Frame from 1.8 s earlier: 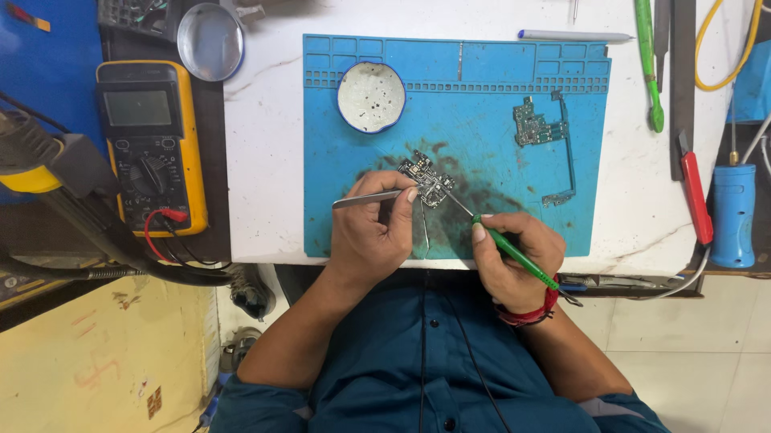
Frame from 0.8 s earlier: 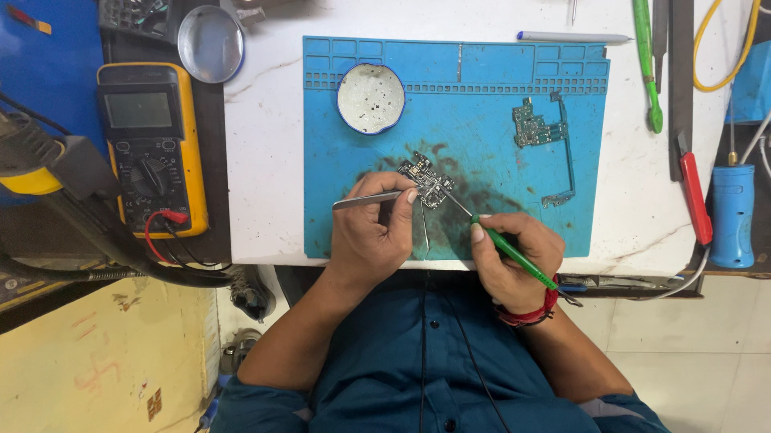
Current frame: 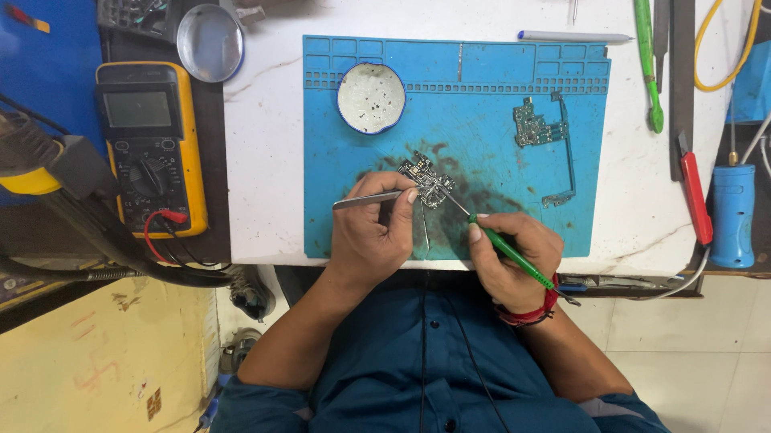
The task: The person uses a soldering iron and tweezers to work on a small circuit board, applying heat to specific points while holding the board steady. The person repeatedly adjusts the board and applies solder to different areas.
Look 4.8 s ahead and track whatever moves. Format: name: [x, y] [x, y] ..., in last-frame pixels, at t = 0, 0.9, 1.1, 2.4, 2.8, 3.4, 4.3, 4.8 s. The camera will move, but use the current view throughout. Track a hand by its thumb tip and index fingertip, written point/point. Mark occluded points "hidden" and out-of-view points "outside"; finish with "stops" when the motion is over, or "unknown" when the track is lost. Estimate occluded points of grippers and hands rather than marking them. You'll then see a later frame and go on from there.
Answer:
metal tweezers: [373, 198] [374, 198] [374, 198] [373, 198] [373, 198] [373, 199] [357, 194] [363, 192]
left hand: [412, 190]/[408, 186] [413, 189]/[408, 185] [413, 189]/[408, 185] [412, 188]/[409, 185] [412, 190]/[408, 185] [413, 190]/[408, 186] [398, 186]/[392, 179] [401, 188]/[391, 181]

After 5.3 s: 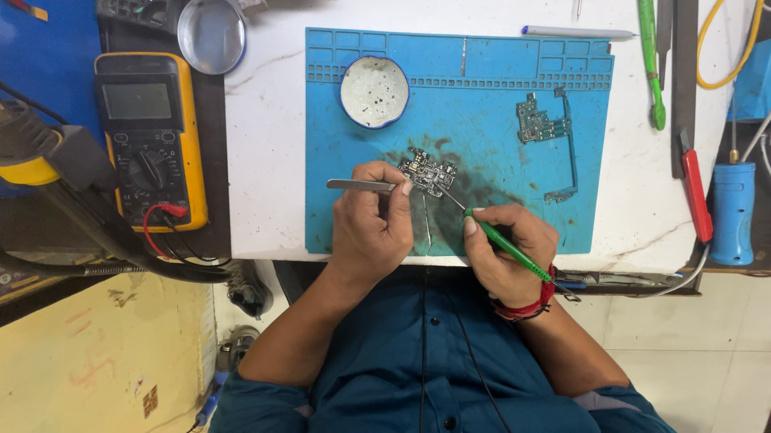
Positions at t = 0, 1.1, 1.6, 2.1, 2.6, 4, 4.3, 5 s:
green-handled soldering iron: [500, 239] [501, 240] [501, 239] [500, 239] [500, 238] [473, 192] [516, 226] [500, 233]
right hand: [471, 219]/[478, 214] [471, 219]/[477, 213] [471, 218]/[477, 212] [471, 220]/[476, 214] [471, 219]/[477, 213] [445, 186]/[459, 146] [492, 206]/[496, 194] [473, 215]/[482, 211]

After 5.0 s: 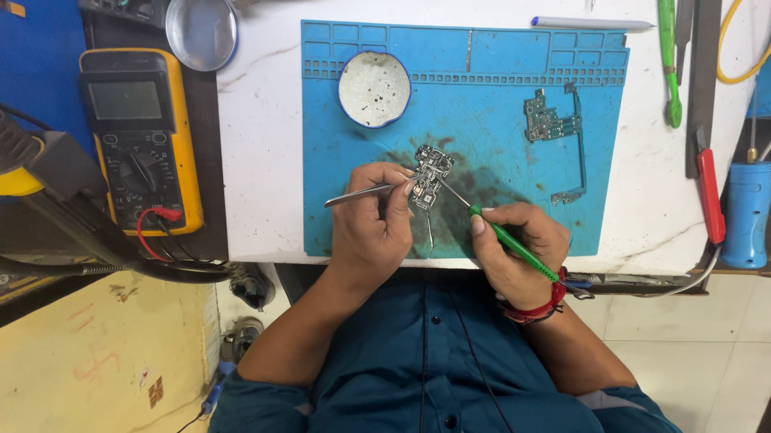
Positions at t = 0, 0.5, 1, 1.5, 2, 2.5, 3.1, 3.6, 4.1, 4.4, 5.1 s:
green-handled soldering iron: [506, 238] [506, 239] [505, 240] [504, 240] [504, 240] [504, 240] [509, 242] [499, 245] [498, 245] [500, 245] [549, 235]
right hand: [478, 219]/[487, 215] [478, 220]/[486, 216] [476, 221]/[486, 217] [476, 220]/[485, 215] [475, 222]/[482, 217] [477, 222]/[484, 217] [481, 214]/[487, 208] [468, 215]/[480, 216] [469, 215]/[480, 218] [472, 214]/[482, 217] [513, 203]/[523, 212]

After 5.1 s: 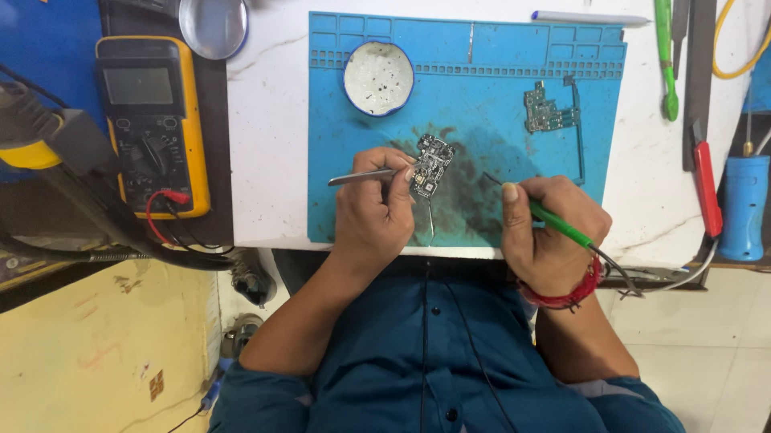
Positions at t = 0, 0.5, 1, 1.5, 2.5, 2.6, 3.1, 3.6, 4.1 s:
green-handled soldering iron: [546, 215] [518, 217] [511, 214] stops
right hand: [511, 184]/[521, 194] [490, 198]/[498, 189] [482, 197]/[490, 192] stops

